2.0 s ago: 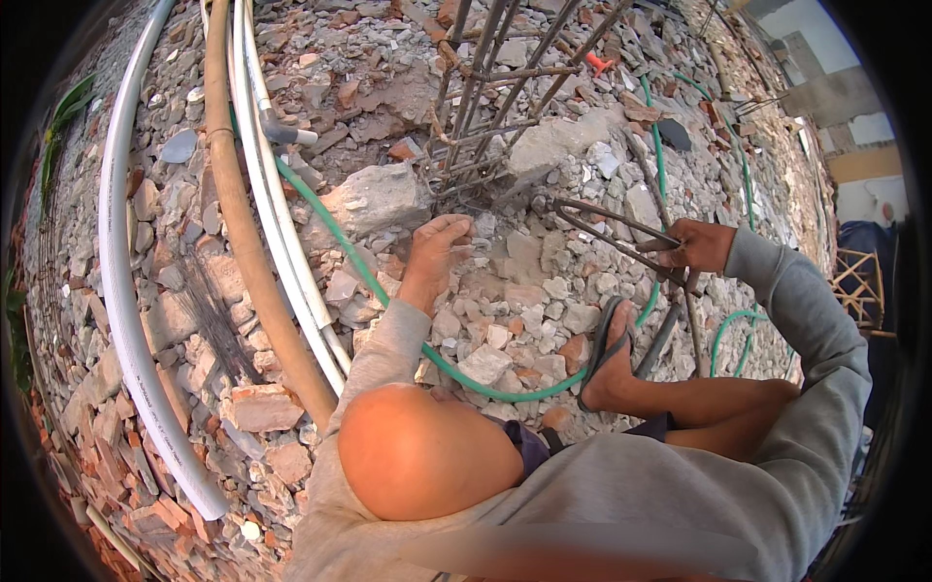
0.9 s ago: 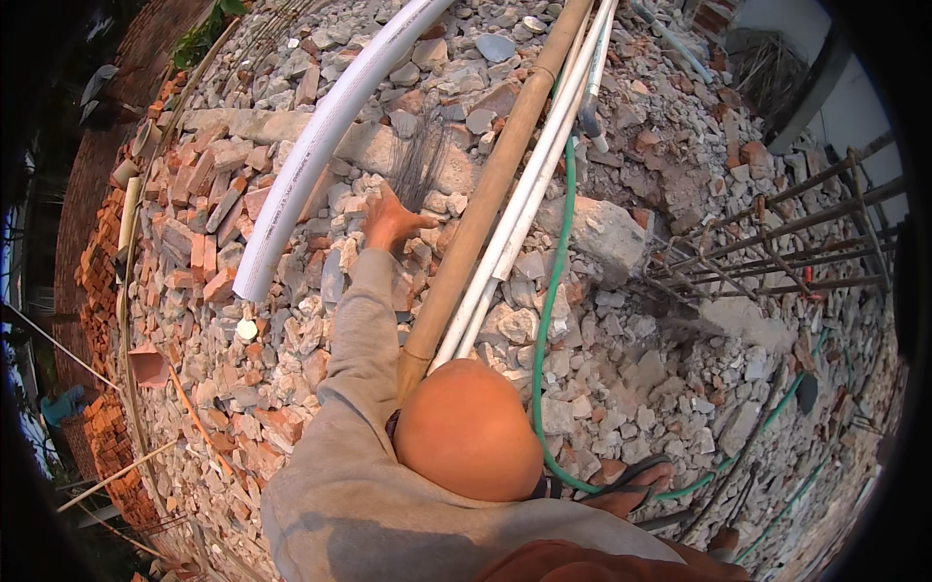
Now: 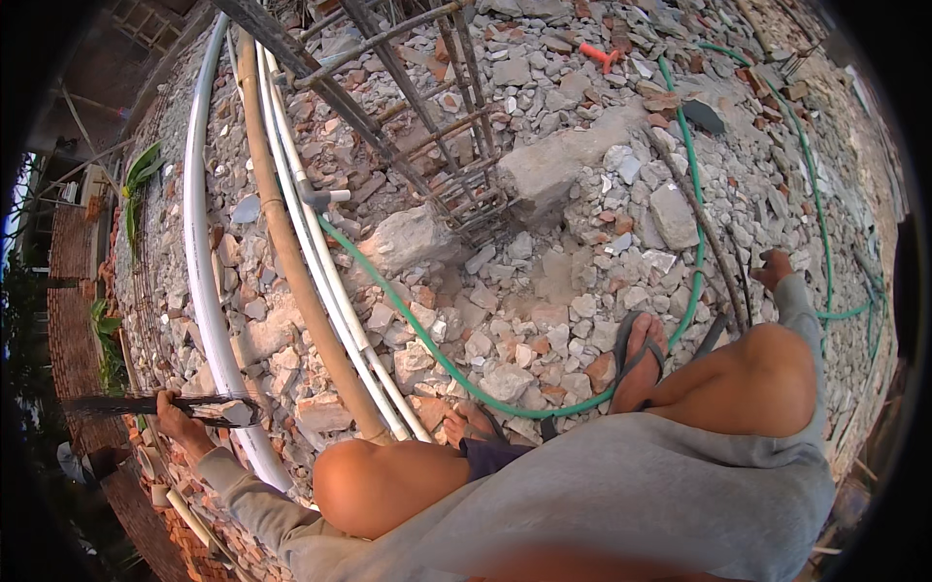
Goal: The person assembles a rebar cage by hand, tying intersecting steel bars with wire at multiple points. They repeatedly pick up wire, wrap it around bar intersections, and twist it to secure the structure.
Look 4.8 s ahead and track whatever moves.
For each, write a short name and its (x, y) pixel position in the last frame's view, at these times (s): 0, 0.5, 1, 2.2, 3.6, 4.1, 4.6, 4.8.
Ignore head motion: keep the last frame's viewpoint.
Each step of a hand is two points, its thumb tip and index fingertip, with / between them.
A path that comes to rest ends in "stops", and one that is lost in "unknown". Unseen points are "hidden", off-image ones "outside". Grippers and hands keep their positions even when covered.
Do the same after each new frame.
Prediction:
looped bundle of tie wire: (167, 407) (266, 351) (327, 319) (230, 322) (315, 281) (531, 285) (733, 160) (733, 160)
small pale concrete chunk: (236, 413) (515, 239) hidden hidden hidden hidden hidden hidden
thin strand of tie wire: hidden hidden hidden (568, 162) (546, 201) hidden hidden hidden
left hand: (163, 389)/(165, 389) (186, 329)/(192, 317) (253, 282)/(267, 284) (168, 330)/(174, 338) (233, 284)/(244, 292) (500, 261)/(506, 263) (790, 229)/(771, 198) (813, 197)/(802, 117)
right hand: (755, 274)/(765, 258) (530, 261)/(501, 219) (557, 231)/(516, 242) (656, 134)/(657, 146) (612, 142)/(606, 163) unknown

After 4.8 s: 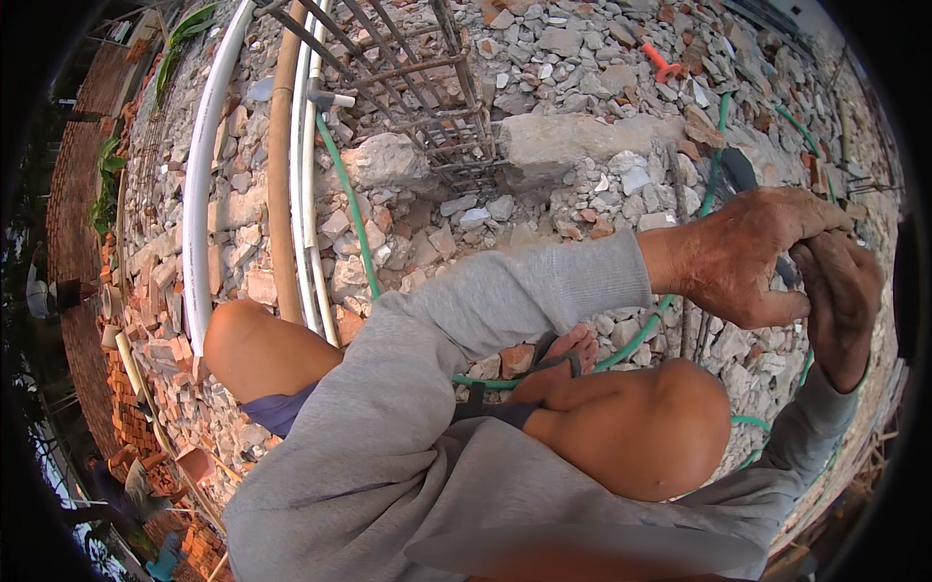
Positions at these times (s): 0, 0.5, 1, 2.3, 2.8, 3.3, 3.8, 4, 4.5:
thin strand of tie wire: hidden (468, 155) (458, 246) (481, 266) (498, 223) (523, 244) (523, 246) (514, 236) (508, 260)
left hand: (800, 312)/(834, 216) (351, 177)/(339, 195) (433, 259)/(443, 260) (493, 293)/(494, 304) (482, 239)/(490, 227) (507, 251)/(510, 260) (507, 254)/(512, 270) (499, 242)/(508, 256) (501, 265)/(503, 269)
right hand: (819, 266)/(818, 250) (663, 166)/(656, 146) (478, 256)/(481, 248) (488, 246)/(490, 239) (518, 227)/(512, 225) (549, 229)/(542, 235) (567, 187)/(537, 181) (545, 221)/(536, 217) (519, 244)/(524, 250)

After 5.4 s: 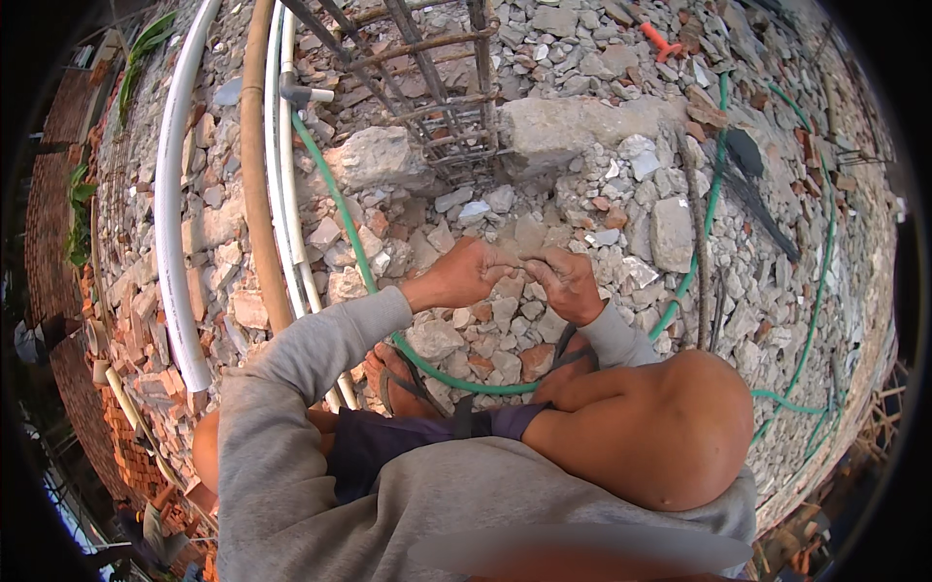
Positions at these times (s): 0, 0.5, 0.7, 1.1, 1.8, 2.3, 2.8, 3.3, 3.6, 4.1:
thin strand of tie wire: (518, 265) (516, 263) (512, 263) (522, 242) (509, 267) (540, 267) (555, 246) (537, 285) (539, 272) (561, 270)
left hand: (507, 273)/(518, 266) (504, 270)/(519, 266) (506, 271)/(519, 266) (484, 240)/(490, 235) (477, 257)/(467, 260) (525, 273)/(508, 270) (522, 284)/(517, 279) (521, 294)/(528, 276) (524, 271)/(532, 262) (545, 272)/(542, 262)
right hand: (526, 277)/(524, 253) (525, 273)/(527, 266) (523, 272)/(523, 257) (558, 267)/(557, 257) (538, 279)/(528, 258) (563, 245)/(556, 224) (561, 237)/(556, 212) (539, 297)/(548, 307) (536, 287)/(542, 283) (538, 273)/(542, 262)

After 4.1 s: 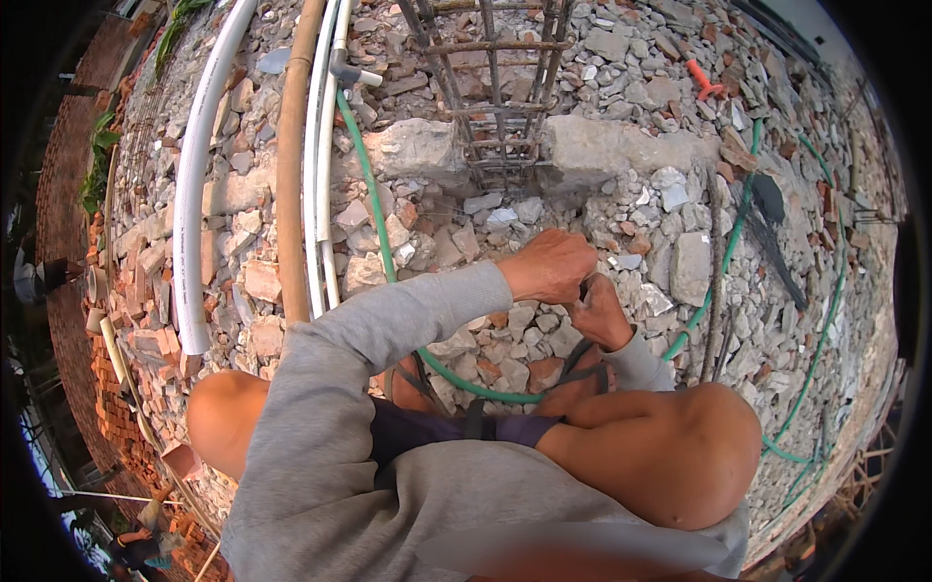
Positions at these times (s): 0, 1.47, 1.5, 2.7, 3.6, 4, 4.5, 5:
thin strand of tie wire: (584, 287) (521, 206) (521, 206) (561, 234) (540, 195) (543, 197) (536, 200) (534, 201)
left hand: (568, 286)/(567, 275) (480, 216)/(474, 203) (481, 218)/(475, 205) (536, 214)/(543, 210) (508, 192)/(515, 180) (499, 184)/(489, 164) (493, 211)/(486, 202) (498, 224)/(493, 215)
right hand: (560, 286)/(567, 276) (585, 240)/(580, 211) (585, 238)/(580, 208) (580, 268)/(582, 273) (566, 224)/(565, 238) (582, 240)/(578, 215) (582, 237)/(579, 210) (576, 239)/(570, 218)

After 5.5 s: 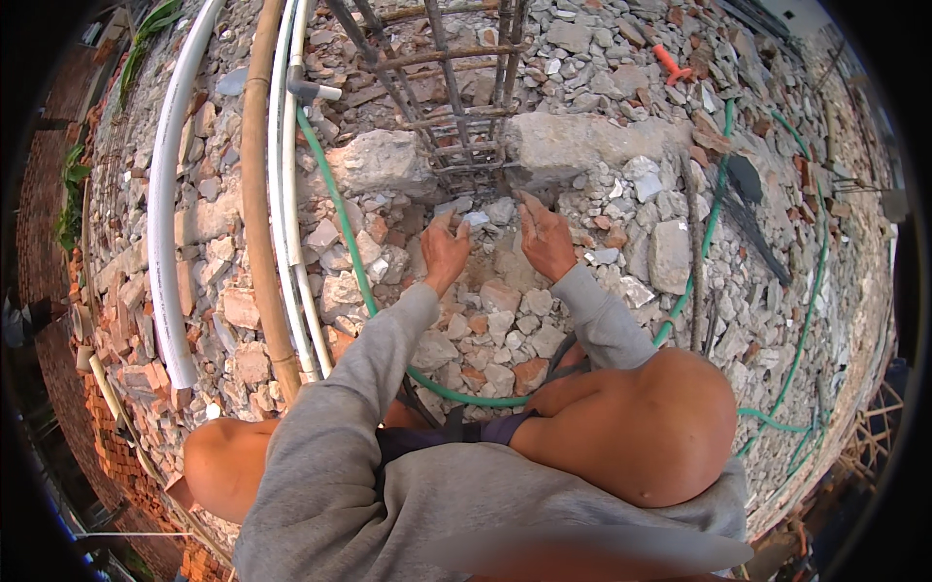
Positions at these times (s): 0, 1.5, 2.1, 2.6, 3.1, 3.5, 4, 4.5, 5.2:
long-handled steel pincers: (711, 326) (711, 326) (711, 326) (711, 326) (713, 336) (721, 336) (707, 261) (494, 238) (508, 238)
thin strand of tie wire: (488, 195) (475, 198) (473, 205) (479, 213) (486, 229) (491, 223) (483, 227) (483, 227) hidden
left hand: (466, 225)/(453, 210) (457, 186)/(463, 182) (471, 183)/(463, 179) (466, 178)/(461, 182) (470, 184)/(476, 177) (477, 183)/(469, 183) (624, 264)/(630, 221) (484, 226)/(492, 238) (525, 221)/(522, 223)
right hand: (523, 211)/(519, 194) (497, 226)/(493, 211) (471, 235)/(468, 225) (497, 257)/(501, 230) (704, 336)/(724, 333) (719, 343)/(725, 340) (724, 272)/(708, 265) (517, 232)/(522, 230) (521, 253)/(529, 234)

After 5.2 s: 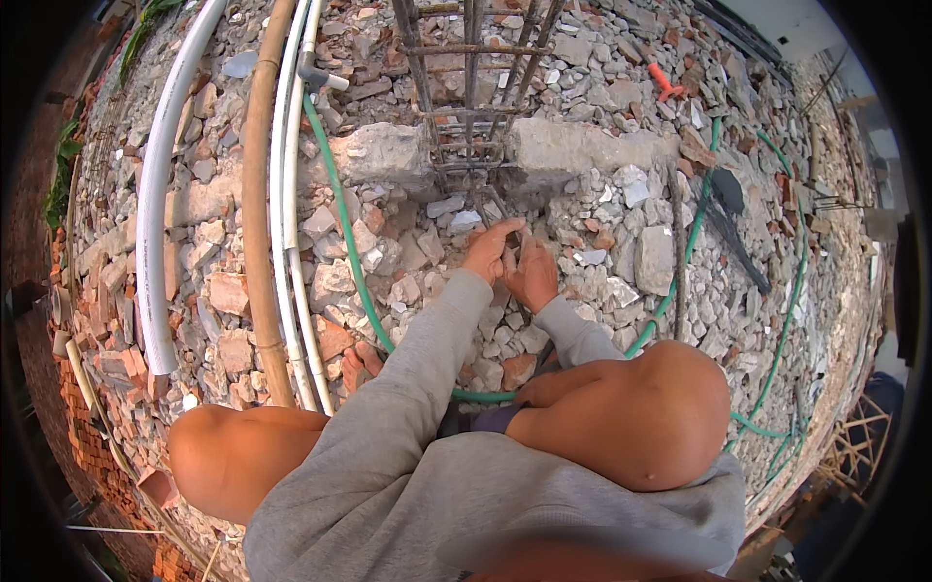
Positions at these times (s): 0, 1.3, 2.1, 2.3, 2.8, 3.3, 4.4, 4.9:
long-handled steel pincers: (504, 233) (545, 230) (503, 233) (506, 225) (498, 233) (495, 228) (499, 234) (497, 236)
left hand: (518, 221)/(515, 223) (544, 209)/(542, 215) (527, 233)/(536, 229) (539, 227)/(532, 238) (528, 233)/(528, 240) (527, 231)/(519, 237) (524, 232)/(517, 238) (526, 232)/(523, 245)
right hand: (513, 250)/(521, 234) (559, 269)/(562, 256) (527, 284)/(520, 293) (525, 284)/(519, 288) (508, 289)/(512, 291) (512, 290)/(519, 296) (511, 296)/(519, 293) (499, 301)/(506, 298)

